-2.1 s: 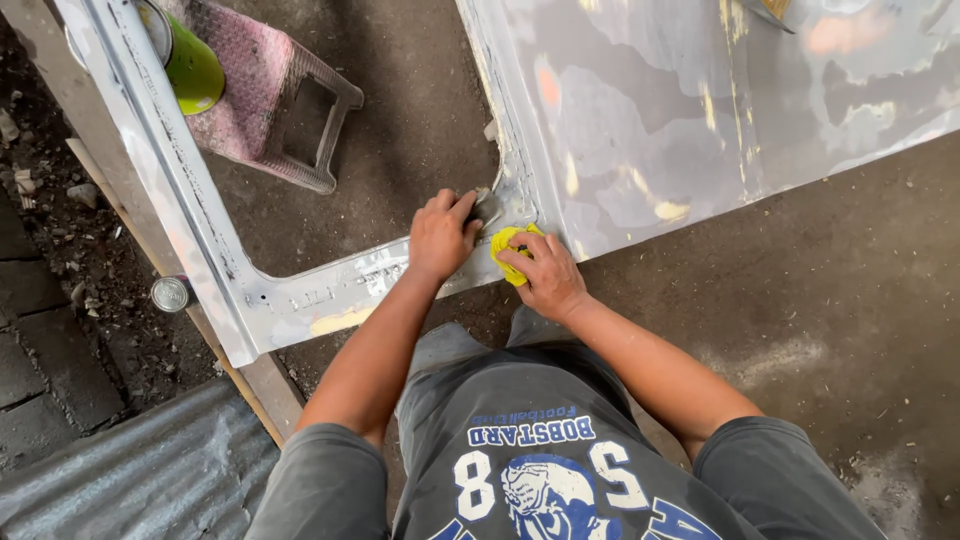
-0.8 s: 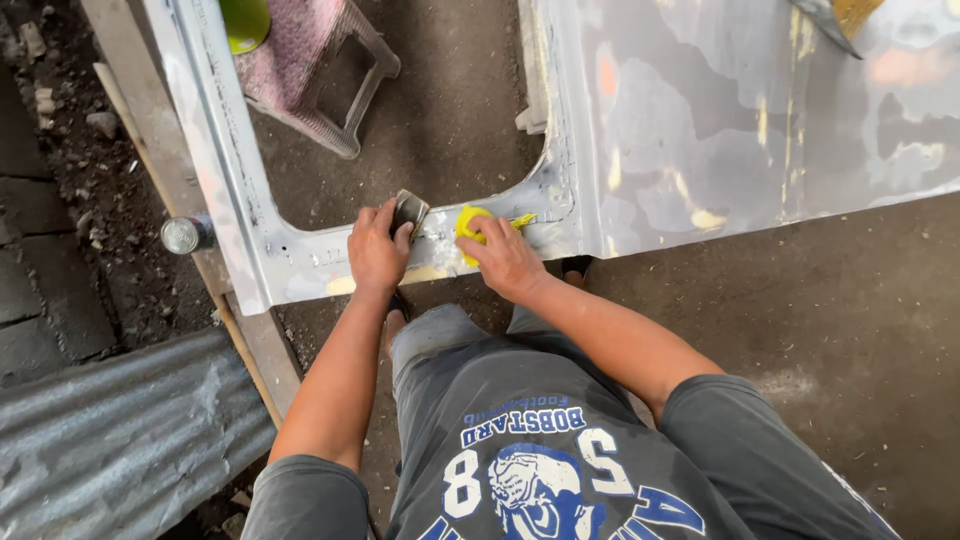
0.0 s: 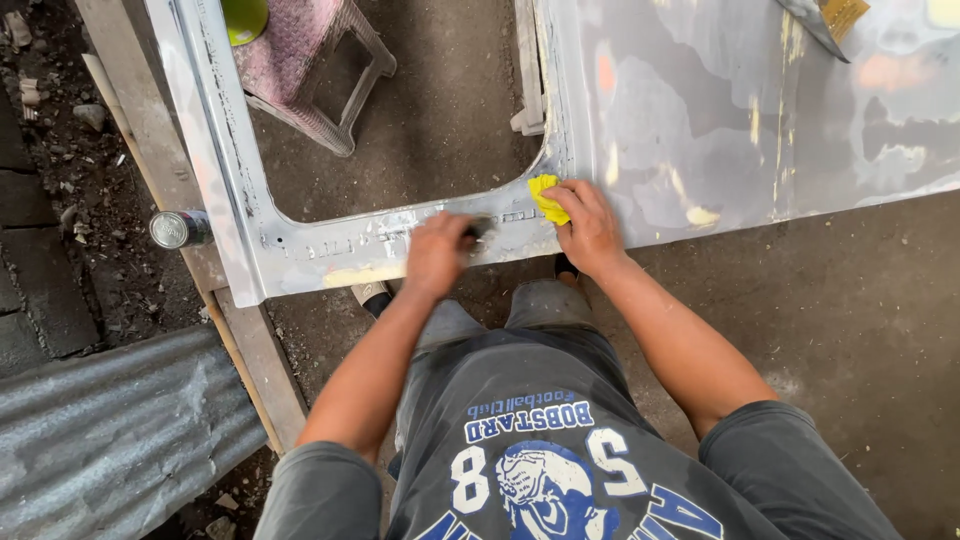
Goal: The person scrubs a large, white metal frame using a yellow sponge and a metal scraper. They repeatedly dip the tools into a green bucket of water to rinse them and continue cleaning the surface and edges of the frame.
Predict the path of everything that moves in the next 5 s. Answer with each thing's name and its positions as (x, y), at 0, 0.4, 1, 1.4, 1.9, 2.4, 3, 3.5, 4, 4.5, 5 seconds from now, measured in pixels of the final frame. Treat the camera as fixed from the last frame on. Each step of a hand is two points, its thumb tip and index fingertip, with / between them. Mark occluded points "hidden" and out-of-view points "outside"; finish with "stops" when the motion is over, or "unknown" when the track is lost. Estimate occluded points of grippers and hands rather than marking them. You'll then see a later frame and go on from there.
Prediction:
gray sanding block scraper: (475, 234) (543, 230) (522, 230) (544, 236) (526, 233) (488, 229) (510, 231) (441, 242) (450, 229) (489, 233) (520, 240)
left hand: (469, 243)/(470, 223) (522, 232)/(532, 221) (511, 232)/(520, 218) (531, 240)/(541, 222) (516, 236)/(520, 218) (477, 239)/(481, 217) (496, 242)/(503, 222) (432, 251)/(431, 231) (438, 240)/(438, 218) (473, 249)/(481, 223) (507, 248)/(513, 227)

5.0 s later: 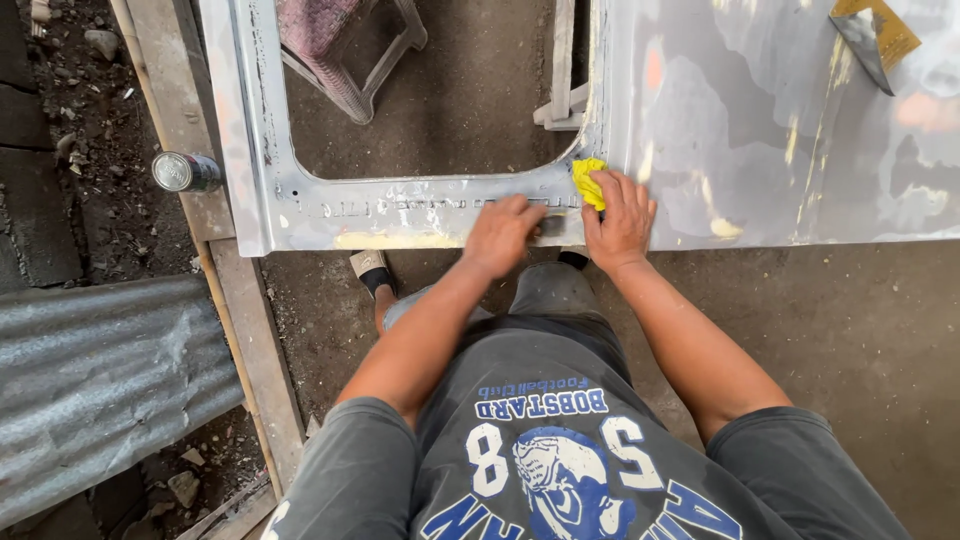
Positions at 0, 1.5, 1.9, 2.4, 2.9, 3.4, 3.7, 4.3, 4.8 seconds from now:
yellow sponge cloth: (590, 181) (585, 183) (584, 183) (585, 183) (575, 182) (415, 200) (494, 233) (446, 242) (337, 251)
gray sanding block scraper: (546, 225) (560, 238) (505, 211) (488, 206) (450, 205) (369, 230) (395, 243) (435, 304) (429, 300)
left hand: (531, 231)/(541, 211) (530, 246)/(549, 224) (493, 220)/(500, 200) (474, 216)/(478, 194) (444, 222)/(445, 204) (369, 236)/(354, 237) (394, 243)/(382, 247) (433, 301)/(429, 306) (425, 297)/(418, 301)
right hand: (588, 206)/(594, 174) (579, 211)/(594, 164) (578, 210)/(590, 166) (579, 210)/(592, 165) (569, 205)/(575, 169) (439, 227)/(408, 205) (524, 247)/(492, 244) (479, 242)/(443, 246) (350, 241)/(320, 248)

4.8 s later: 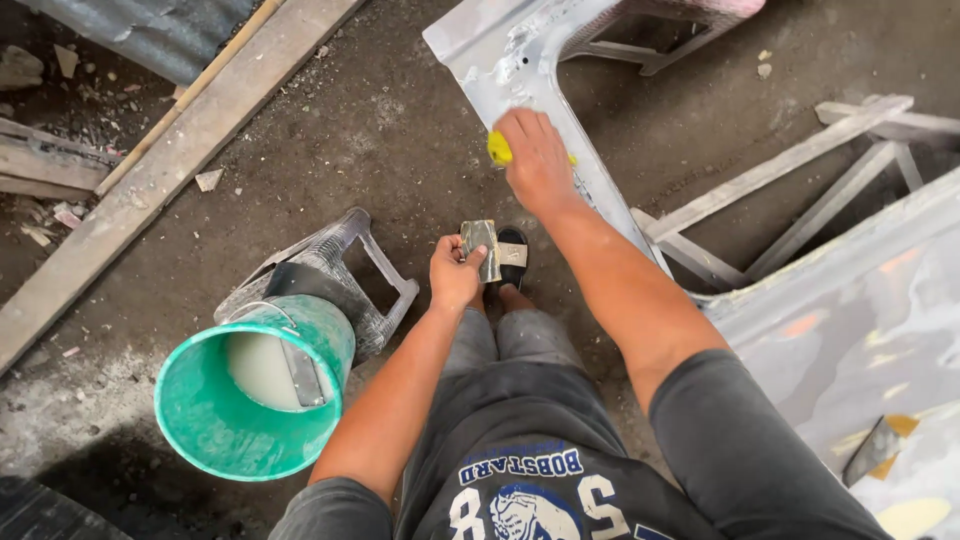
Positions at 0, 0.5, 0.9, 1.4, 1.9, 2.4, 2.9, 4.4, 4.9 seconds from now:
yellow sponge cloth: (501, 147) (588, 222) (588, 219) (588, 215) stops
gray sanding block scraper: (480, 249) (517, 192) (507, 160) (505, 148) (505, 139) (495, 138) (509, 140) (502, 129) (509, 136)
left hand: (482, 245)/(471, 238) (524, 189)/(508, 188) (515, 162)/(501, 174) (518, 148)/(503, 162) (515, 138)/(500, 152) (503, 135)/(490, 155) (519, 142)/(505, 159) (509, 133)/(502, 156) (516, 135)/(506, 155)
right hand: (517, 153)/(497, 128) (590, 255)/(583, 226) (583, 253)/(583, 223) (585, 250)/(583, 219) (586, 259)/(589, 217) stops

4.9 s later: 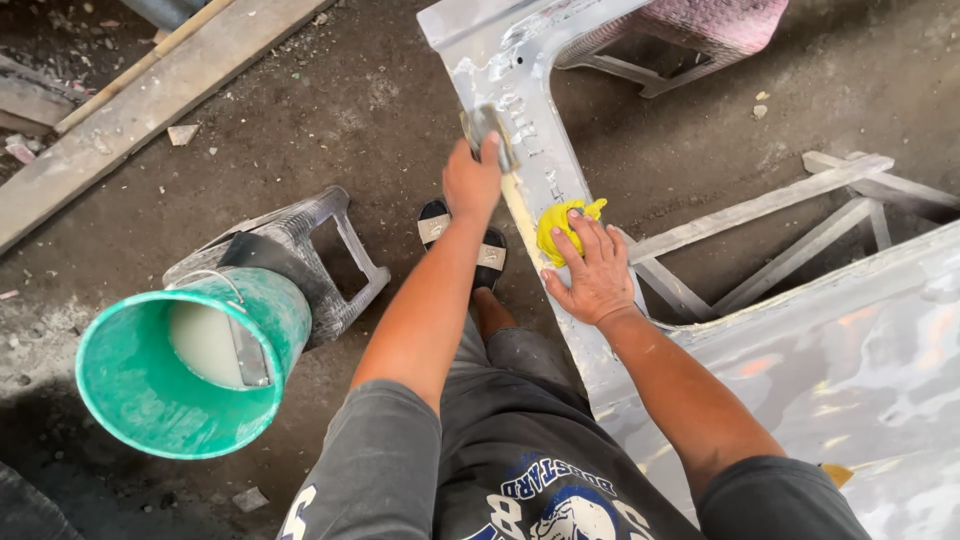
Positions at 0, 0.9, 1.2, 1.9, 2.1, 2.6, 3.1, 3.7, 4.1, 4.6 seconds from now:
yellow sponge cloth: (562, 228) (521, 157) (557, 201) stops
gray sanding block scraper: (487, 137) (489, 159) (515, 214) (481, 129) (504, 194) (502, 205) (508, 206) (486, 130) (508, 171) (523, 223)
left hand: (494, 136)/(482, 156) (500, 160)/(488, 177) (521, 210)/(509, 215) (492, 133)/(479, 155) (514, 193)/(502, 201) (505, 196)/(495, 203) (511, 199)/(501, 208) (493, 126)/(479, 152) (511, 169)/(492, 193) (526, 225)/(510, 232)
right hand: (547, 274)/(555, 233) (538, 183)/(528, 150) (561, 239)/(552, 202) (546, 236)/(555, 196) (548, 235)/(556, 195) (545, 236)/(555, 196) (546, 236)/(556, 196) (547, 236)/(557, 198) (548, 234)/(558, 194) (556, 234)/(559, 194)

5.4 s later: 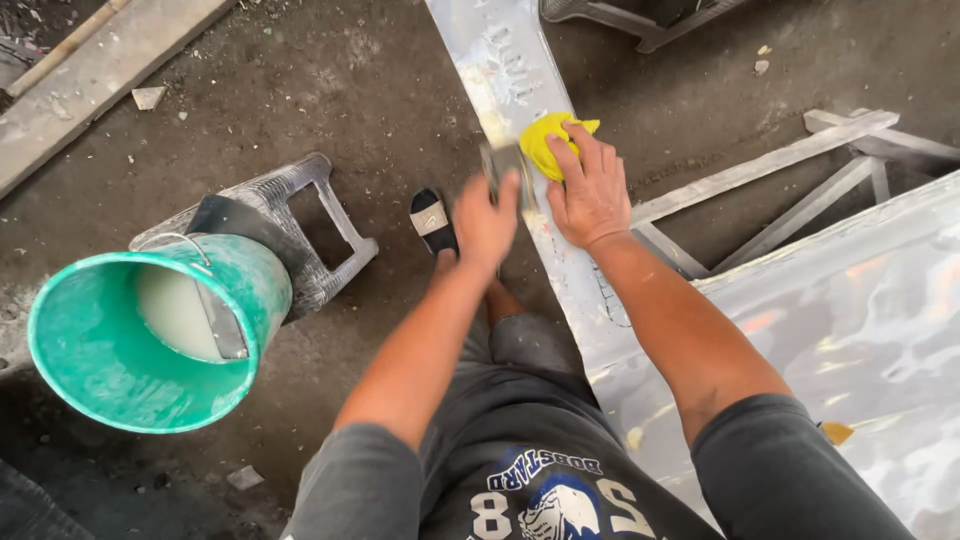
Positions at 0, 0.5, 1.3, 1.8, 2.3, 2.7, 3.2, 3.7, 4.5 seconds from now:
gray sanding block scraper: (507, 172) (516, 201) (509, 171) (506, 169) (512, 180) (508, 176) (535, 236) (511, 196) (510, 175)
left hand: (515, 177)/(500, 190) (526, 206)/(514, 209) (520, 177)/(509, 194) (510, 171)/(500, 193) (520, 187)/(502, 208) (515, 175)/(502, 195) (546, 240)/(518, 252) (518, 195)/(502, 212) (514, 174)/(499, 193)

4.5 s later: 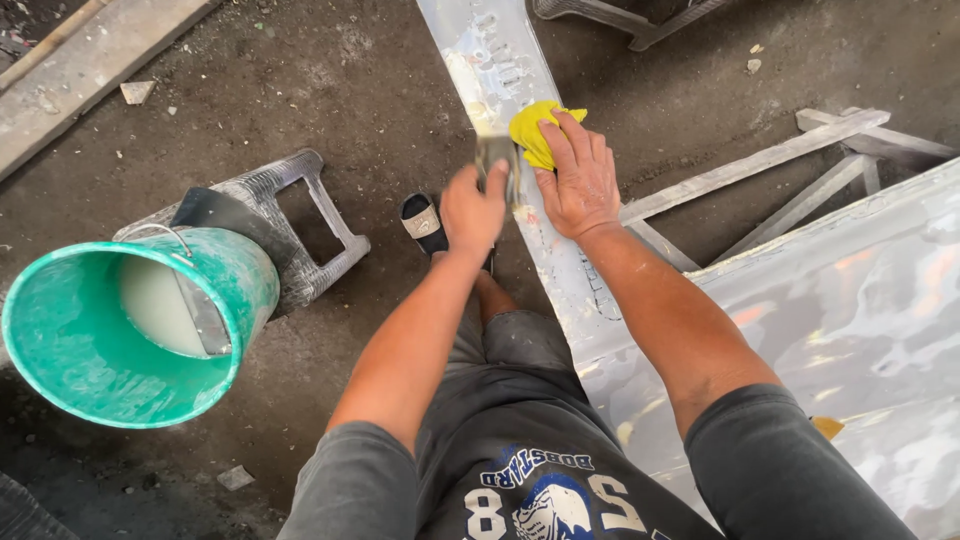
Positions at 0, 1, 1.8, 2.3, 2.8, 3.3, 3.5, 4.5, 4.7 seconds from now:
yellow sponge cloth: (538, 131) (538, 133) (563, 184) (562, 185) (564, 186) (561, 186) (561, 185) (550, 181) (536, 198)
gray sanding block scraper: (498, 165) (505, 173) (522, 198) (498, 165) (498, 156) (496, 153) (526, 241) (504, 212) (476, 111)
left hand: (502, 163)/(487, 184) (511, 173)/(495, 196) (529, 202)/(508, 223) (506, 172)/(490, 196) (502, 160)/(485, 187) (501, 159)/(486, 183) (528, 234)/(516, 235) (510, 205)/(495, 215) (482, 108)/(461, 136)
right hand: (541, 171)/(544, 122) (538, 172)/(544, 125) (564, 219)/(572, 179) (565, 218)/(574, 179) (564, 217)/(572, 178) (563, 220)/(570, 179) (562, 219)/(570, 179) (545, 211)/(556, 172) (528, 228)/(545, 192)

